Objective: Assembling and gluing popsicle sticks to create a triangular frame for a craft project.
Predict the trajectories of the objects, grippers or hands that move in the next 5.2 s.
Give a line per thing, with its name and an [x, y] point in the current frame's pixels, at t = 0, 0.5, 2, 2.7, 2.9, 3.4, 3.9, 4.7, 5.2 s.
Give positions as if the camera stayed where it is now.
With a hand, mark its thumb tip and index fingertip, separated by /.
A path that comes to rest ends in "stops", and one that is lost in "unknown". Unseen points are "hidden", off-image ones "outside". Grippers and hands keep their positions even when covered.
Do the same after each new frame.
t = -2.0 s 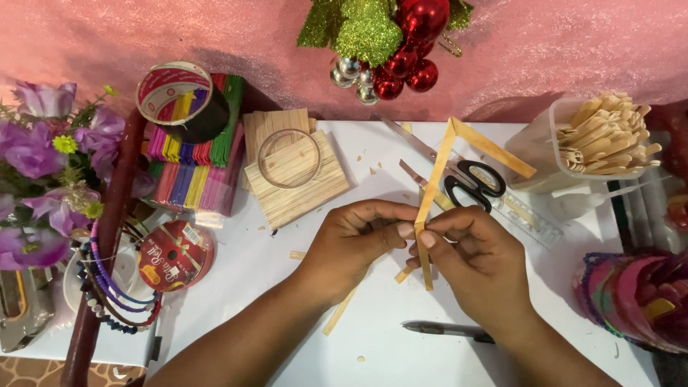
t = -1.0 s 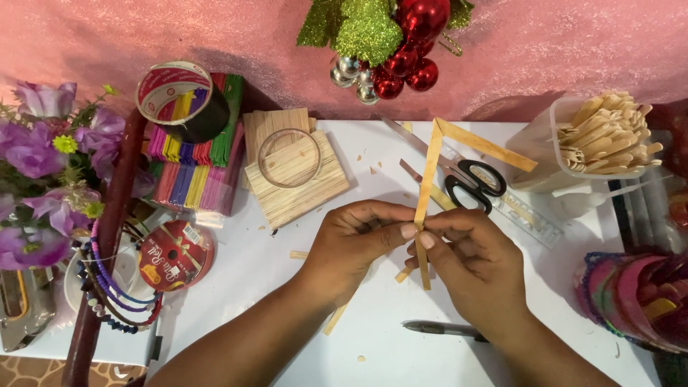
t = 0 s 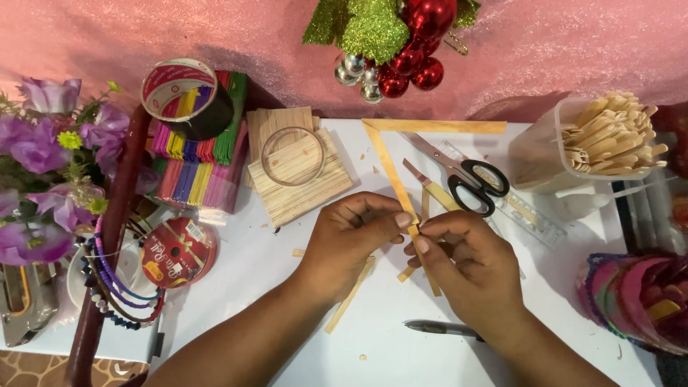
V-shaped popsicle stick frame: [372, 126] [415, 111] [458, 119] [438, 132] [452, 158] [442, 135] [437, 136] [447, 129] [456, 124]
trimmed popsicle stick: [427, 261] [423, 243] [431, 265] [428, 265] [426, 260] [430, 262] [430, 262] [433, 265] [428, 267]
left hand: [408, 220]/[403, 215] [404, 219]/[402, 209] [415, 232]/[421, 218] [414, 232]/[413, 227] [416, 233]/[416, 229] [419, 233]/[419, 226] [418, 235]/[417, 226] stops

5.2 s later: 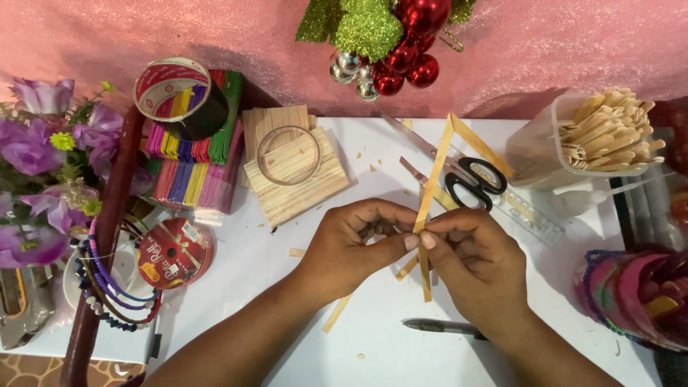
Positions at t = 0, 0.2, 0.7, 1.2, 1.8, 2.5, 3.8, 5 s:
V-shaped popsicle stick frame: [451, 121] [448, 120] [395, 88] [394, 90] [318, 69] [257, 74] [401, 90] [420, 104]
trimmed popsicle stick: [425, 266] [424, 269] [396, 250] [399, 248] [388, 219] [384, 204] [347, 231] [354, 232]
trimmed popsicle stick: [409, 268] [409, 268] [409, 268] [409, 268] [409, 268] [409, 268] [465, 225] [458, 230]
left hand: [417, 238]/[416, 223] [414, 237]/[416, 224] [381, 205]/[377, 198] [383, 206]/[379, 200] [354, 189]/[349, 179] [331, 180]/[327, 178] [343, 188]/[341, 184] [354, 194]/[352, 192]
right hand: [426, 241]/[431, 234] [425, 240]/[432, 234] [418, 246]/[409, 240] [408, 254]/[399, 223] [414, 252]/[405, 222] [423, 243]/[418, 217] [462, 232]/[473, 196] [467, 209]/[465, 188]

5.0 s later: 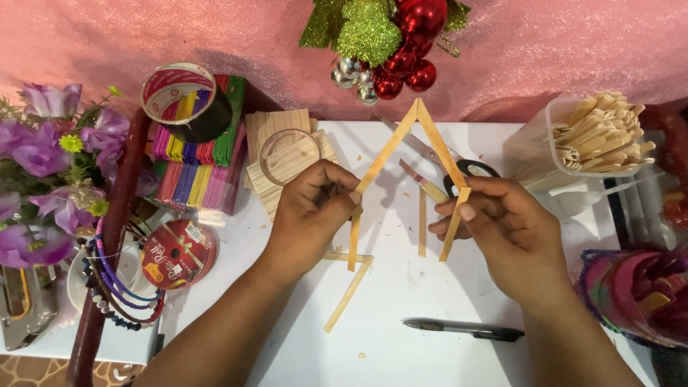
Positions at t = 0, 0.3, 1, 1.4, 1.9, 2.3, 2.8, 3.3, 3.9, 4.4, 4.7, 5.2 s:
V-shaped popsicle stick frame: [418, 106] [425, 109] [428, 98] [429, 97] [432, 99] [434, 103] [436, 100] [439, 102] [441, 102] [443, 104] [445, 103] [448, 108]
trimmed popsicle stick: [355, 231] [359, 227] [364, 231] [366, 230] [368, 228] [369, 223] [371, 223] [372, 224] [368, 229] stops
trimmed popsicle stick: [455, 225] [456, 223] [462, 228] [464, 227] [466, 224] [464, 220] [465, 218] [468, 220] [469, 225] stops
left hand: [355, 194]/[353, 192] [357, 194]/[356, 191] [362, 192]/[358, 185] [362, 191]/[358, 186] [365, 194]/[360, 187] [364, 191]/[361, 168] [367, 192]/[368, 177] [370, 195]/[368, 179] stops
right hand: [465, 208]/[462, 188] [467, 208]/[467, 188] [476, 205]/[470, 188] [475, 202]/[471, 187] [476, 202]/[476, 188] [477, 201]/[476, 188] [476, 198]/[476, 185] [480, 196]/[482, 187] [479, 197]/[483, 188] [479, 198]/[486, 192] [479, 200]/[489, 192] [477, 202]/[487, 199]

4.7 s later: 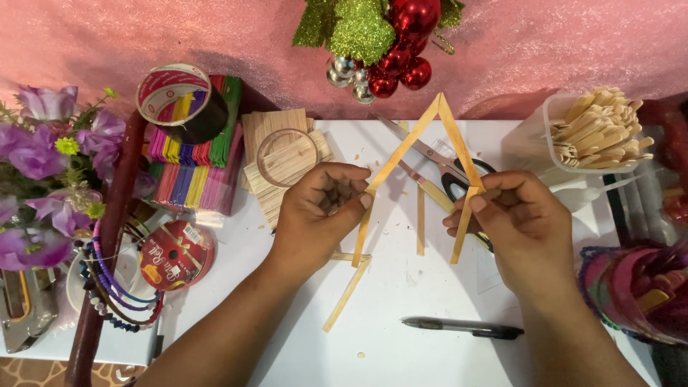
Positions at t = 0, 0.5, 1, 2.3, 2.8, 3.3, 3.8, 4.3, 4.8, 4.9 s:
V-shaped popsicle stick frame: [441, 101] [444, 105] [430, 106] [395, 156] [329, 126] stops
trimmed popsicle stick: [361, 229] [362, 228] [365, 242] [313, 281] stops
trimmed popsicle stick: [464, 225] [463, 227] [466, 237] [457, 257] [439, 259] [430, 277] [439, 309] stops
black-handled scissors: [446, 164] [446, 164] [446, 164] [446, 164] [444, 166] [436, 197] [434, 211] stops
yellow utility knife: [445, 201] [445, 201] [445, 201] [445, 201] [445, 201] [423, 241] [426, 265] stops
clear plastic ruler: hidden hidden hidden hidden [483, 190] [483, 190] [483, 190] [515, 211] hidden hidden
left hand: [367, 197]/[366, 178] [367, 196]/[365, 179] [367, 201]/[367, 177] [393, 229]/[392, 235] [336, 172]/[352, 180] [336, 180]/[356, 169] [333, 180]/[354, 169] [339, 181]/[360, 170] stops
right hand: [476, 198]/[486, 190] [474, 200]/[485, 197] [480, 195]/[481, 195] [466, 203]/[464, 212] [448, 216]/[450, 188] [440, 254]/[422, 219] [433, 235]/[451, 202] [419, 170]/[424, 157] [429, 164]/[429, 161] [441, 167]/[438, 164]

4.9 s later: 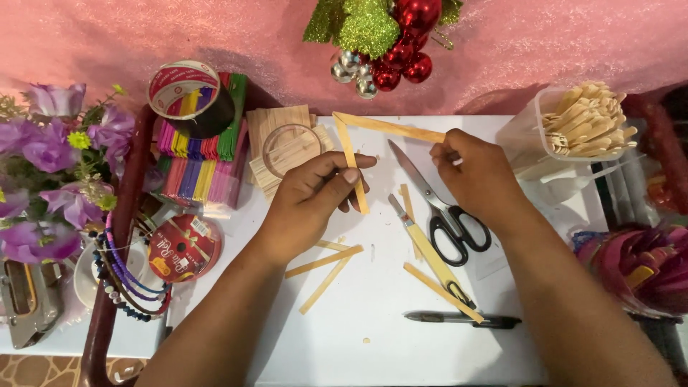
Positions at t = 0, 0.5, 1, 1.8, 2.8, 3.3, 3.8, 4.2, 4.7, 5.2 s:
V-shaped popsicle stick frame: [341, 118] [334, 113] [336, 115] [370, 113] [318, 101] [310, 115] [334, 104] [342, 102] [368, 106] [392, 99]
trimmed popsicle stick: [324, 261] [324, 261] [324, 261] [402, 228] [364, 253] [364, 253] [364, 253] [376, 231] [397, 210] [399, 212]
left hand: [350, 172]/[369, 163] [345, 168]/[365, 159] [347, 169]/[365, 157] [348, 171]/[364, 155] [356, 172]/[351, 171] [364, 185]/[349, 182] [369, 186]/[360, 179] [365, 181]/[367, 166] [377, 187]/[385, 171] [384, 193]/[390, 170]
right hand: [440, 158]/[437, 156] [455, 173]/[452, 163] [361, 251]/[362, 245] [457, 216]/[445, 207] [462, 241]/[471, 225] [458, 239]/[454, 228] [388, 247]/[364, 222] [395, 243]/[389, 236] [407, 232]/[405, 222] [408, 231]/[403, 221]

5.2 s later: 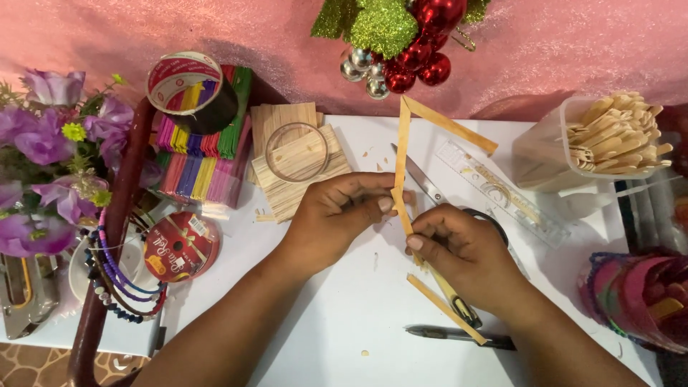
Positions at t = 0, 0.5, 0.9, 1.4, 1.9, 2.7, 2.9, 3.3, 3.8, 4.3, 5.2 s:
V-shaped popsicle stick frame: [406, 103] [427, 104] [434, 106] [446, 110] [435, 107] [430, 107] [431, 109] [422, 103] [418, 100] [420, 103] [427, 128]
trimmed popsicle stick: [407, 227] [405, 230] [405, 231] [405, 235] [409, 228] [405, 230] [404, 232] [402, 232] [399, 232] [399, 234] [428, 244]
left hand: [391, 203]/[399, 178] [387, 199]/[398, 177] [389, 201]/[398, 181] [393, 201]/[399, 181] [391, 202]/[398, 182] [395, 204]/[398, 185] [396, 205]/[397, 185] [394, 200]/[395, 182] [388, 194]/[391, 178] [389, 201]/[389, 175] [421, 232]/[422, 206]
right hand: [415, 243]/[410, 231] [411, 249]/[407, 237] [409, 248]/[406, 241] [402, 252]/[400, 247] [409, 243]/[409, 236] [407, 248]/[405, 242] [405, 249]/[402, 244] [404, 249]/[402, 244] [404, 250]/[399, 245] [403, 252]/[398, 247] [427, 237]/[427, 241]

